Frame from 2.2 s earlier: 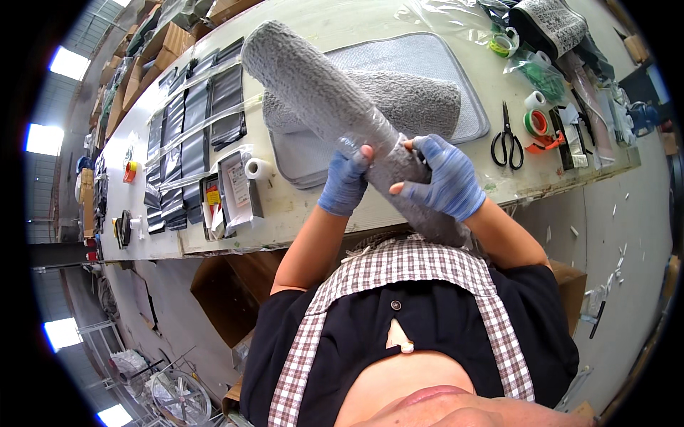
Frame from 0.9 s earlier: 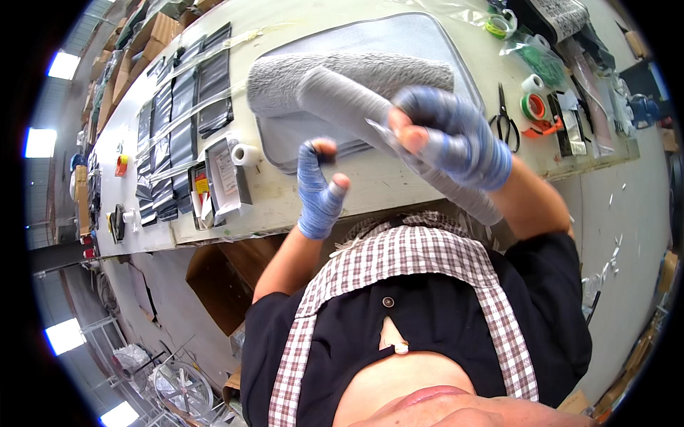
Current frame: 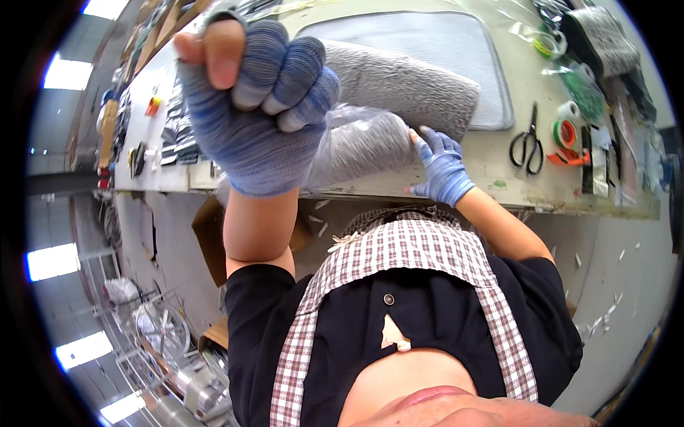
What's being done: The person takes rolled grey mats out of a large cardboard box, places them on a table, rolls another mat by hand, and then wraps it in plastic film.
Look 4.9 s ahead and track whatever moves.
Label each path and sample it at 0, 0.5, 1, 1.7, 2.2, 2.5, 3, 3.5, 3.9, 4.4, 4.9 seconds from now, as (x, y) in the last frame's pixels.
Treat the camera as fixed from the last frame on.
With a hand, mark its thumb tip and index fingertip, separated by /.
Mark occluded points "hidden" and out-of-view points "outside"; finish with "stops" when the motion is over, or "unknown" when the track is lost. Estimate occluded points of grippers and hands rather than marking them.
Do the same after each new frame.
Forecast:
rolled grey plush mat: (347, 149) (322, 158) (410, 139) (394, 174) (531, 53) (564, 62) (567, 75) stops
clear plastic film strip: (344, 120) (208, 202) (228, 274) hidden hidden hidden hidden hidden hidden hidden hidden
long grey plush mat: (390, 85) (390, 85) (390, 85) (390, 85) (379, 91) (381, 94) (433, 40) (613, 89) stops
small grey mat with pale backing: (427, 48) (427, 48) (427, 48) (427, 48) (427, 48) (427, 48) (427, 48) (401, 77) (401, 28) (398, 30) (397, 105)
left hand: (182, 34)/(210, 93) (128, 266)/(131, 268) (177, 292)/(185, 296) (198, 223)/(196, 219) (311, 88)/(283, 59) (308, 57)/(306, 50) outside (364, 132)/(373, 95) (366, 68)/(369, 40) (348, 44)/(354, 37) (367, 150)/(361, 144)
right hand: (409, 187)/(414, 128) (364, 170)/(358, 143) (451, 159)/(442, 142) (374, 190)/(375, 155) (544, 100)/(567, 74) (545, 76)/(564, 39) (525, 50)/(525, 24) (504, 82)/(512, 48) (448, 64)/(445, 45) (463, 37)/(461, 32) (450, 154)/(458, 152)

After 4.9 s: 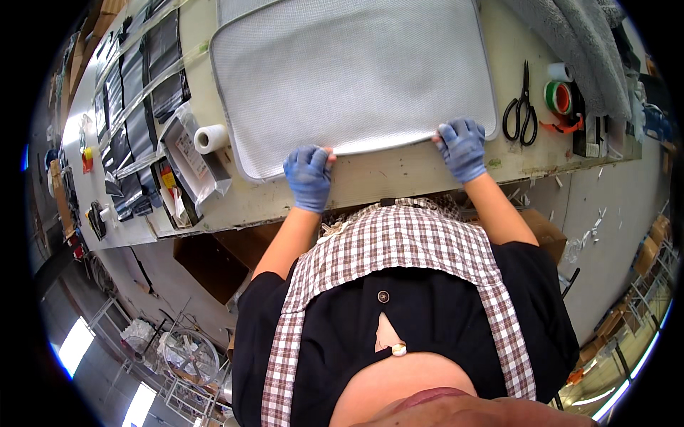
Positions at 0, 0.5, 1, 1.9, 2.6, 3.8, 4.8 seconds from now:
small grey mat with pale backing: (353, 77) (353, 77) (350, 75) (352, 67) (349, 59) (347, 47) (369, 108)
left hand: (336, 152)/(327, 147) (339, 151)/(341, 141) (327, 152)/(323, 140) (288, 137)/(274, 137) (281, 119)/(270, 122) (270, 70)/(258, 77) (304, 114)/(291, 105)
right hand: (433, 134)/(442, 130) (397, 136)/(404, 133) (401, 136)/(404, 128) (437, 101)/(452, 98) (435, 87)/(452, 87) (425, 46)/(441, 45) (419, 88)/(438, 85)

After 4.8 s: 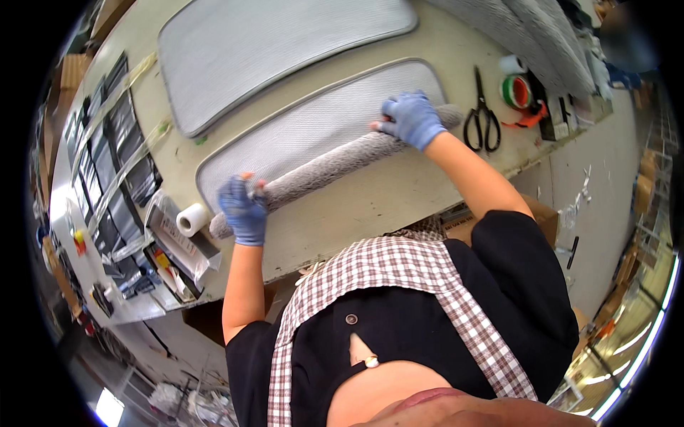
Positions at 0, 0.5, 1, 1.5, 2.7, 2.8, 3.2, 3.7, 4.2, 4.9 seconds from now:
small grey mat with pale backing: (331, 155) (317, 136) (315, 165) (334, 166) (325, 203) (330, 199) (347, 197) (343, 196) (348, 199) (317, 183)
small grey mat with pale backing: (278, 45) (278, 45) (274, 34) (299, 64) (282, 129) (286, 123) (307, 119) (307, 131) (305, 127) (282, 114)
left hand: (270, 180)/(256, 175) (309, 158)/(290, 137) (276, 86)/(272, 72) (271, 139)/(289, 125) (293, 196)/(293, 195) (294, 197)/(290, 197) (291, 198)/(289, 200) (333, 190)/(339, 172) (391, 140)/(396, 135) (288, 211)/(267, 189)
right hand: (374, 126)/(392, 117) (341, 120)/(351, 103) (359, 153)/(344, 141) (362, 159)/(350, 152) (363, 176)/(354, 174) (365, 177)/(357, 174) (363, 181)/(356, 181) (363, 185)/(353, 180) (366, 185)/(355, 178) (359, 169)/(353, 150)

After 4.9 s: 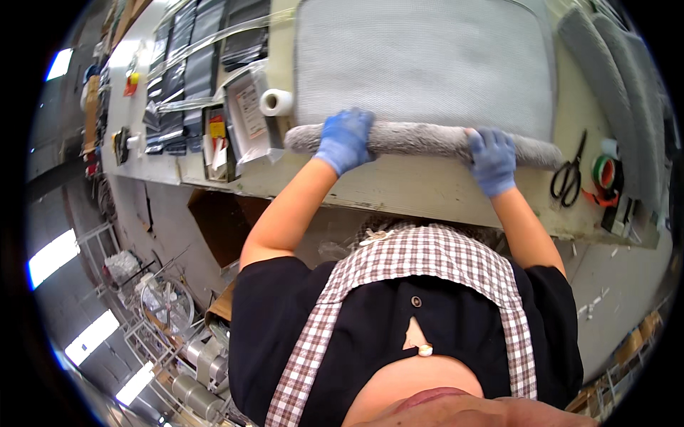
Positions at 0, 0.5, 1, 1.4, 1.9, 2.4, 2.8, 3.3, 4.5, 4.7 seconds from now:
small grey mat with pale backing: (419, 139) (428, 160) (433, 120) hidden hidden hidden hidden hidden hidden hidden
small grey mat with pale backing: (422, 64) (435, 80) (434, 62) (433, 56) (428, 48) (426, 170) (426, 180) (433, 194) stops
small grey mat with pale backing: outside outside outside outside outside outside outside (482, 17) (490, 58) (481, 58)
left hand: (374, 149)/(369, 118) (378, 161)/(381, 132) (398, 129)/(401, 93) (405, 100)/(408, 62) (401, 68)/(403, 29) (401, 186)/(410, 147) (393, 199)/(405, 161) (322, 76)/(300, 57) (297, 148)/(291, 139) (298, 149)/(290, 144)
right hand: (461, 149)/(469, 129) (455, 174)/(469, 145) (458, 126)/(470, 106) (448, 93)/(466, 71) (459, 57)/(452, 25) (461, 179)/(454, 153) (456, 207)/(450, 167) (547, 100)/(564, 97) (542, 177)/(555, 167) (542, 177)/(552, 167)

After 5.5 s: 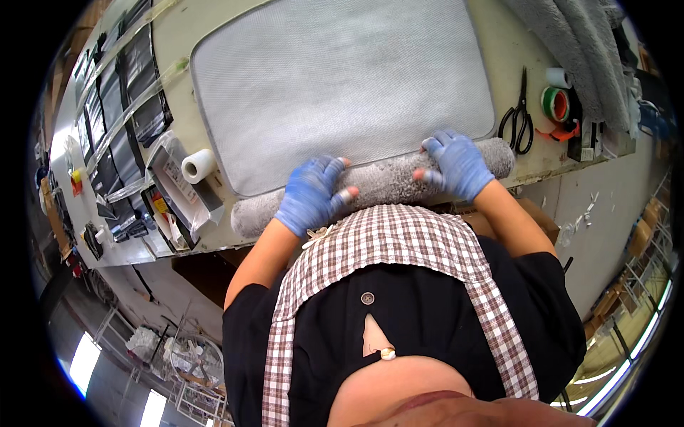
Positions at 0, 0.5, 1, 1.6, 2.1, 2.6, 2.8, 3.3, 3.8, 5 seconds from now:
long grey plush mat: (601, 48) (601, 48) (601, 48) (601, 48) (601, 48) (585, 11) (598, 4) hidden outside (245, 14)
small grey mat with pale backing: (379, 181) (377, 163) hidden hidden hidden hidden hidden hidden hidden hidden
small grey mat with pale backing: (342, 88) (331, 79) (313, 61) (322, 27) (346, 81) (375, 141) (373, 141) (369, 137) (373, 141) (357, 153)
left hand: (353, 192)/(343, 165) (356, 185)/(349, 150) (335, 144)/(331, 94) (326, 70)/(312, 23) (328, 116)/(326, 64) (354, 180)/(352, 134) (357, 183)/(353, 134) (359, 173)/(356, 132) (365, 174)/(361, 132) (369, 179)/(361, 132)
right hand: (416, 173)/(425, 144) (423, 171)/(414, 129) (397, 130)/(375, 82) (362, 50)/(346, 3) (375, 87)/(368, 67) (597, 67)/(610, 66) unknown

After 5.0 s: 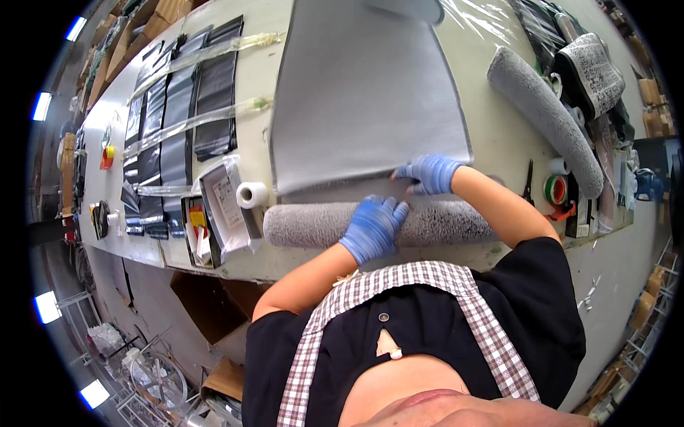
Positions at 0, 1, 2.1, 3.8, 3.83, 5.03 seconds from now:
long grey plush mat: (366, 91) (381, 133) (371, 137) (390, 147) (389, 147) (384, 103)
small grey mat with pale backing: (390, 222) (395, 248) (395, 248) (285, 235) (284, 235) (274, 173)
left hand: (398, 243)/(400, 203) (344, 211)/(358, 195) (335, 218)/(350, 211) (365, 262)/(358, 219) (365, 259)/(356, 217) (376, 189)/(383, 142)
right hand: (405, 177)/(391, 171) (471, 180)/(486, 163) (462, 201)/(466, 155) (451, 254)/(447, 213) (450, 251)/(448, 211) (423, 196)/(422, 146)

